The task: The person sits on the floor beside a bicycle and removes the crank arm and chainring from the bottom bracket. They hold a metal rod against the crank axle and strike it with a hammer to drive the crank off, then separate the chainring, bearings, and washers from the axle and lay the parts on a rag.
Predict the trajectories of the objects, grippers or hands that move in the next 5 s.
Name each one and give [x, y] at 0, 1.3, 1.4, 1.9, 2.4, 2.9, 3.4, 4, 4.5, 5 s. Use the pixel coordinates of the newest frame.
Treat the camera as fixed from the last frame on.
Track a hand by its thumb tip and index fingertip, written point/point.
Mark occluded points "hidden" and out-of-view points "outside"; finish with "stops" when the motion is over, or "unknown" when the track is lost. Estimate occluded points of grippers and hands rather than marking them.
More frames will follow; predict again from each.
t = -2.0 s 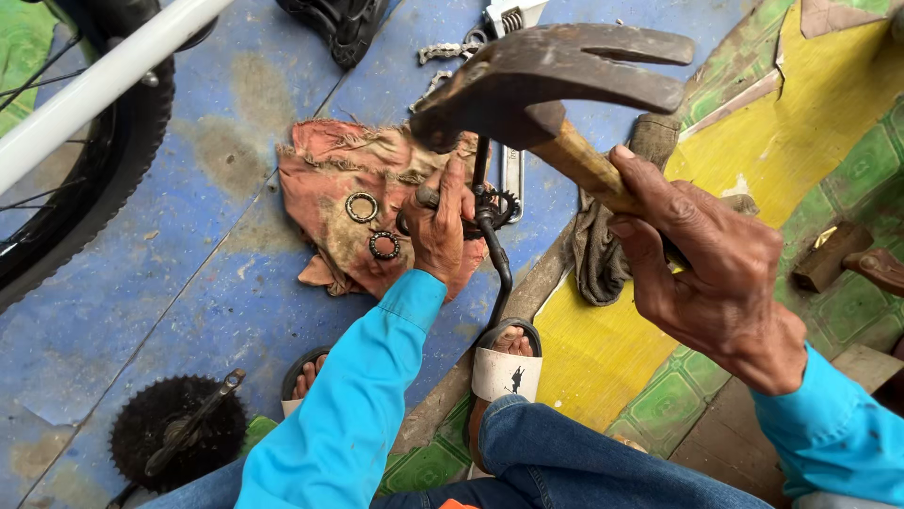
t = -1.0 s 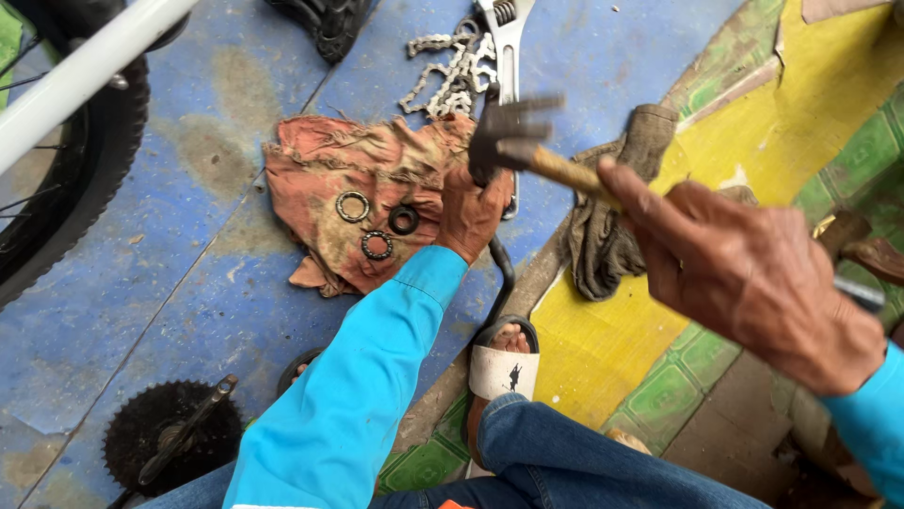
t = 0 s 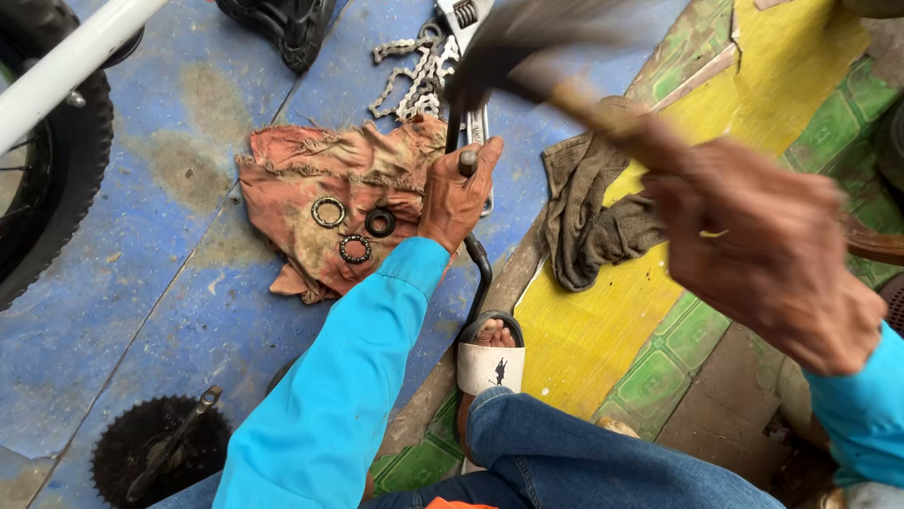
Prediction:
claw hammer with wooden handle: [586, 106] [677, 90] [668, 112] [596, 161] [611, 143] [702, 79] [754, 82] [605, 133] [661, 97] [769, 91]
dark metal rod (chisel): [466, 168] [485, 163] [490, 165] [500, 168] [510, 169] [491, 151] stops
left hand: [497, 145]/[480, 181] [518, 147]/[495, 177] [521, 148]/[495, 181] [532, 156]/[495, 182] [542, 156]/[509, 177] [524, 141]/[488, 171] [522, 142]/[485, 175] [525, 142]/[486, 173] [520, 147]/[490, 173] [517, 149]/[479, 178]
right hand: [655, 197]/[626, 138] [715, 174]/[725, 116] [678, 191]/[667, 136] [650, 210]/[639, 159] [658, 200]/[653, 146] [727, 155]/[739, 97] [738, 144]/[780, 77] [657, 201]/[641, 158] [696, 165]/[696, 110] [733, 163]/[764, 107]

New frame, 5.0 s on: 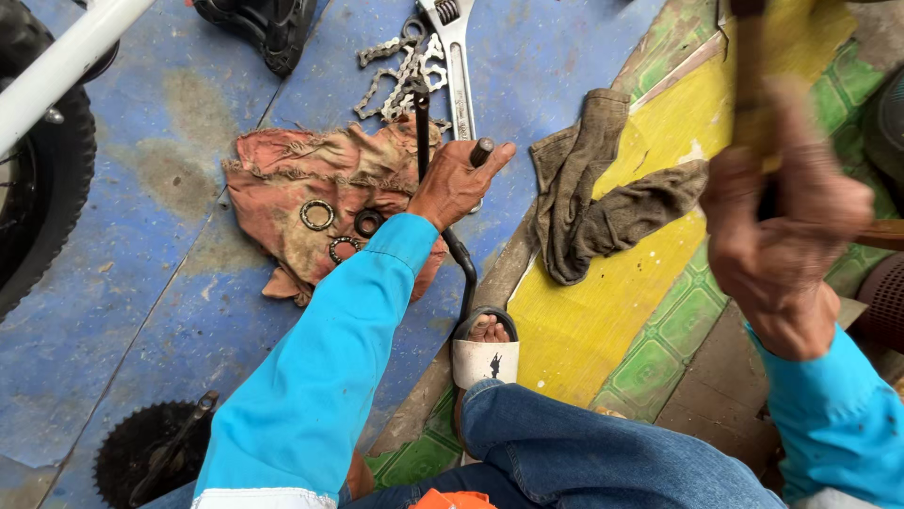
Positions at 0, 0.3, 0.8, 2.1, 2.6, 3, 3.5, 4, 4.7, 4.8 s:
claw hammer with wooden handle: [751, 85] [604, 140] [570, 156] [623, 65] [536, 62] [524, 64] [449, 154] [425, 131] [415, 92] [398, 159]
dark metal rod (chisel): [477, 157] [476, 158] [397, 173] [412, 165] [405, 170] [401, 172] [399, 176] [399, 181] [391, 182] [389, 184]
left hand: [509, 152]/[473, 183] [511, 150]/[473, 181] [427, 150]/[429, 191] [443, 145]/[440, 179] [433, 147]/[432, 186] [426, 153]/[432, 170] [421, 148]/[432, 174] [424, 155]/[437, 187] [415, 157]/[425, 193] [408, 163]/[425, 183]
right hand: [721, 159]/[748, 101] [629, 195]/[629, 143] [596, 211]/[597, 156] [605, 134]/[612, 55] [591, 140]/[552, 69] [570, 133]/[535, 68] [515, 185]/[470, 132] [523, 167]/[469, 112] [495, 151]/[428, 102] [481, 187]/[430, 136]

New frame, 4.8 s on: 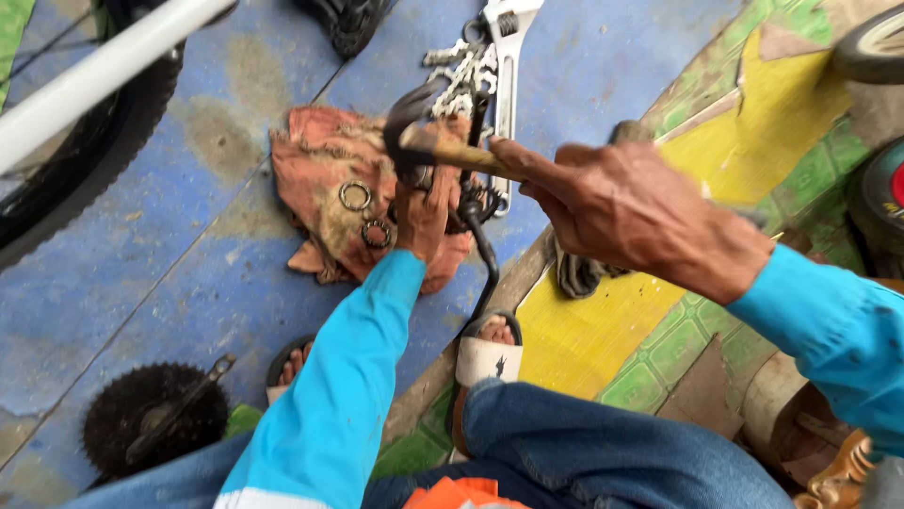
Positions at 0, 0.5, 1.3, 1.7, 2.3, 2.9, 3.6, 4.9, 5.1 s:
claw hammer with wooden handle: [463, 156] [454, 128] [644, 185] [609, 197] [490, 168] [486, 155] [528, 138] [617, 113] [474, 200]
dark metal rod (chisel): [424, 180] [421, 186] [444, 179] [423, 188] [422, 192] [445, 171] [422, 194] stops
left hand: [446, 162]/[457, 184] [444, 160]/[458, 180] [479, 155]/[469, 194] [453, 160]/[456, 199] [449, 170]/[452, 205] [470, 161]/[479, 173] [445, 162]/[453, 205] [449, 165]/[458, 200] [425, 182]/[456, 188]
right hand: [535, 193]/[498, 140] [530, 177]/[494, 121] [636, 224]/[634, 214] [606, 229]/[613, 196] [535, 216]/[513, 154] [539, 208]/[502, 142] [565, 190]/[542, 122] [560, 174]/[522, 116] [519, 234]/[478, 186]

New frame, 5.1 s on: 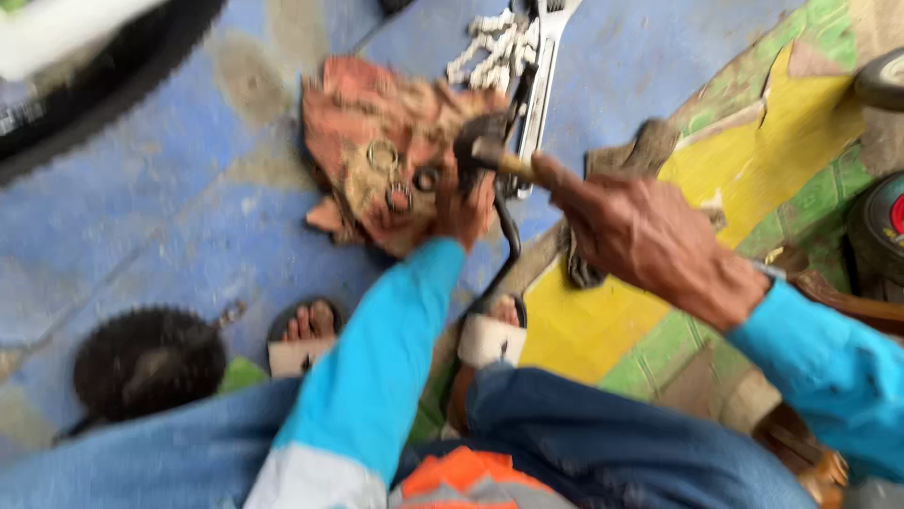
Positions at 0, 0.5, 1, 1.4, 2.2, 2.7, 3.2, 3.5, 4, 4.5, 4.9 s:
claw hammer with wooden handle: [520, 167] [628, 129] [704, 186] [689, 222] [650, 249] [681, 233] [673, 209] [670, 196] [616, 150] [589, 139] [589, 139]
dark metal rod (chisel): [456, 161] [452, 153] [581, 174] [564, 194] [555, 191] [554, 184] [557, 174] [546, 168] [463, 149] [413, 160] [419, 152]
left hand: [452, 152]/[483, 163] [476, 118]/[482, 161] [616, 178]/[599, 165] [601, 213]/[597, 196] [584, 194]/[587, 189] [586, 190]/[586, 175] [584, 175]/[571, 171] [574, 168]/[555, 166] [478, 136]/[450, 133] [426, 153]/[402, 154] [435, 147]/[396, 129]
right hand: [560, 208]/[528, 152] [629, 152]/[634, 113] [695, 203]/[686, 191] [682, 237]/[684, 213] [646, 264]/[646, 243] [669, 250]/[664, 237] [664, 228]/[652, 224] [661, 221]/[666, 194] [613, 160]/[604, 156] [497, 205]/[518, 218] [483, 195]/[481, 212]

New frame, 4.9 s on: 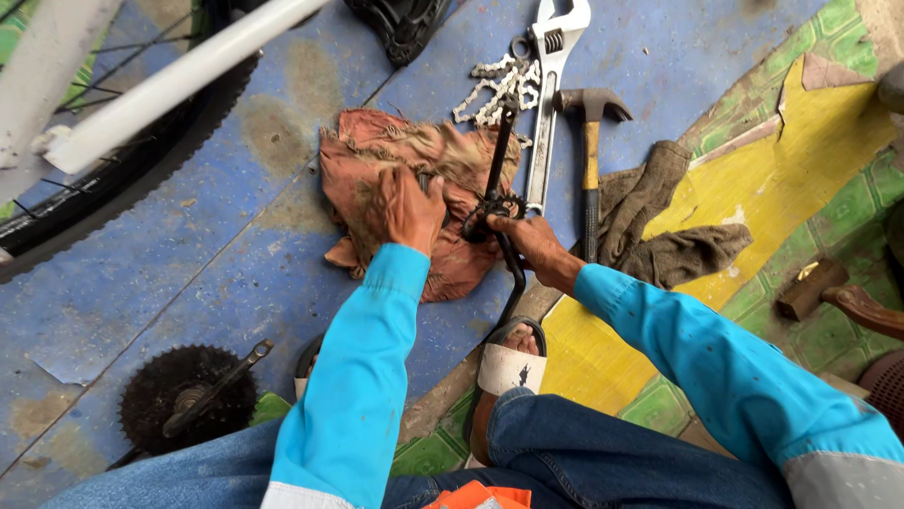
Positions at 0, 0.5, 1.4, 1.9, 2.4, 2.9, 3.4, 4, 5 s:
dark metal rod (chisel): [422, 184] hidden hidden hidden [416, 227] stops
black one-piece crank with small sprocket: [496, 212] [498, 216] [498, 215] [496, 216] [496, 199] [453, 164] [447, 151] stops
left hand: [441, 176]/[403, 161] [515, 115]/[501, 80] [497, 169]/[483, 168] [516, 145]/[498, 146] [501, 105]/[482, 113] [402, 92]/[392, 115] [390, 89]/[384, 115] [400, 113]/[391, 124] [416, 119]/[404, 122]
right hand: [490, 219]/[490, 236] [492, 210]/[490, 227] [514, 207]/[503, 230] [517, 212]/[498, 251] [518, 257]/[522, 263] [478, 188]/[494, 157] [419, 153]/[462, 147] [424, 154]/[473, 160] [428, 158]/[464, 165]

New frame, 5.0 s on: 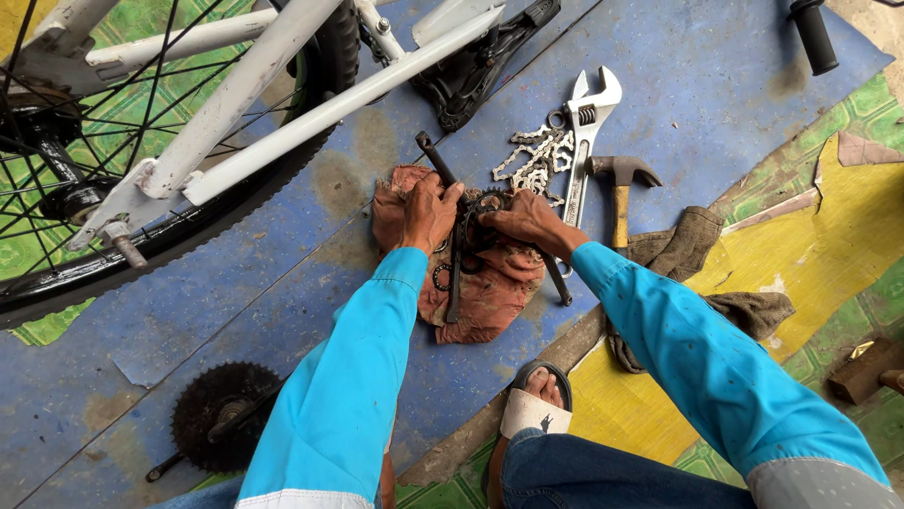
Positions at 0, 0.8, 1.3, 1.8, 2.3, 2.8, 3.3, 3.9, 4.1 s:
right hand: [470, 217]/[503, 224] [474, 234]/[497, 209] [463, 219]/[491, 212] [478, 232]/[505, 220] [467, 220]/[504, 213] [483, 234]/[502, 214] [469, 217]/[500, 215] [475, 222]/[490, 212] [474, 227]/[500, 215]

